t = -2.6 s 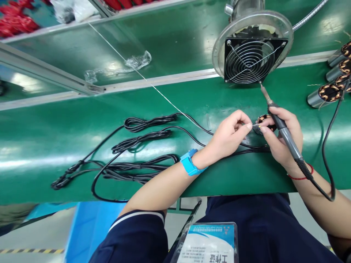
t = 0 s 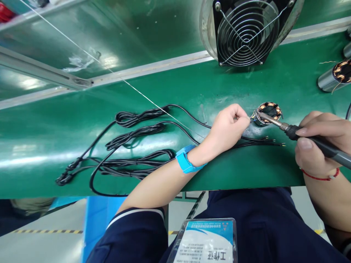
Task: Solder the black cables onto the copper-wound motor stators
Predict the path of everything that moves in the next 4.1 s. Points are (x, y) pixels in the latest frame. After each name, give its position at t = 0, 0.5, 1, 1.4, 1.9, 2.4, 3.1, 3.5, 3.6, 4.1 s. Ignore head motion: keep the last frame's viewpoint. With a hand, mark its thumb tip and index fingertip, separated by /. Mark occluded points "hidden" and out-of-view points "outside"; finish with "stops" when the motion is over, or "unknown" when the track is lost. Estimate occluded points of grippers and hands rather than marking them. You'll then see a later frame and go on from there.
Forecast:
soldering iron: (312, 140) (311, 140) (311, 140) (305, 125) (290, 125) (288, 125) (289, 123) (311, 126) (317, 145) (308, 164)
bundled black power cable: (139, 117) (140, 117) (140, 116) (140, 117) (137, 117) (132, 119) (134, 119) (135, 119) (136, 119) (141, 120)
thin silver solder wire: (143, 95) (143, 95) (143, 96) (143, 96) (140, 93) (143, 82) (145, 82) (147, 84) (148, 82) (151, 89)
left hand: (244, 122)/(244, 123) (245, 122)/(244, 122) (245, 122)/(244, 122) (245, 122)/(245, 122) (245, 122)/(246, 121) (252, 118)/(250, 124) (248, 123)/(250, 128) stops

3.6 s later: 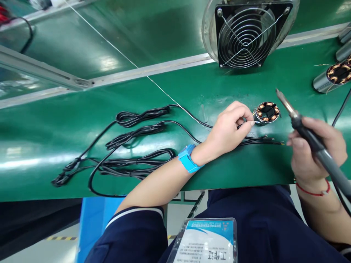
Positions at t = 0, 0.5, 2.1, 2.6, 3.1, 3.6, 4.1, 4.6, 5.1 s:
soldering iron: (313, 140) (305, 159) (299, 141) (294, 134) (277, 117) (280, 121) (275, 122) (280, 122) (314, 108)
copper-wound motor stator: (267, 113) (267, 113) (267, 113) (266, 114) (263, 120) (265, 124) (263, 123) (260, 122) (219, 93)
thin silver solder wire: (152, 82) (155, 89) (154, 88) (149, 84) (137, 91) (143, 89) (141, 90) (146, 83) (129, 58)
left hand: (249, 122)/(250, 127) (248, 122)/(249, 125) (250, 121)/(249, 125) (251, 121)/(249, 124) (248, 116)/(244, 121) (257, 121)/(250, 122) (262, 126)/(247, 129) (254, 120)/(253, 129) (207, 96)/(205, 86)
right hand: (289, 137)/(306, 117) (284, 154)/(289, 143) (276, 141)/(289, 116) (271, 138)/(283, 112) (256, 128)/(259, 101) (261, 128)/(262, 104) (256, 128)/(257, 108) (260, 120)/(262, 103) (295, 101)/(306, 76)

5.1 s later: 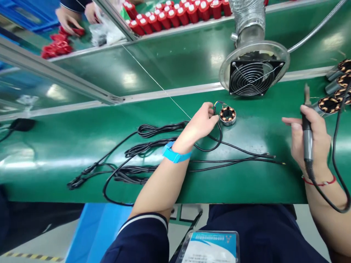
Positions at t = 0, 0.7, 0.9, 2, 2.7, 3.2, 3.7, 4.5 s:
soldering iron: (307, 133) (311, 126) (286, 138) (274, 141) (276, 139) (304, 132) (299, 137) (291, 143)
copper-wound motor stator: (325, 107) (302, 114) (269, 130) (260, 140) (263, 137) (270, 133) stops
thin silver solder wire: (162, 89) (165, 95) (177, 90) (177, 98) (175, 97) (186, 90) (175, 93) (163, 104)
left hand: (217, 116)/(215, 108) (235, 132)/(234, 137) (246, 132)/(244, 135) (253, 142)/(250, 147) (256, 136)/(256, 146) (255, 159)/(251, 158) (258, 146)/(253, 148) (265, 150)/(264, 155)
right hand: (291, 126)/(298, 107) (296, 123)/(302, 111) (272, 137)/(270, 126) (256, 150)/(258, 130) (258, 146)/(261, 126) (281, 136)/(289, 115) (276, 142)/(287, 121) (267, 152)/(280, 132)

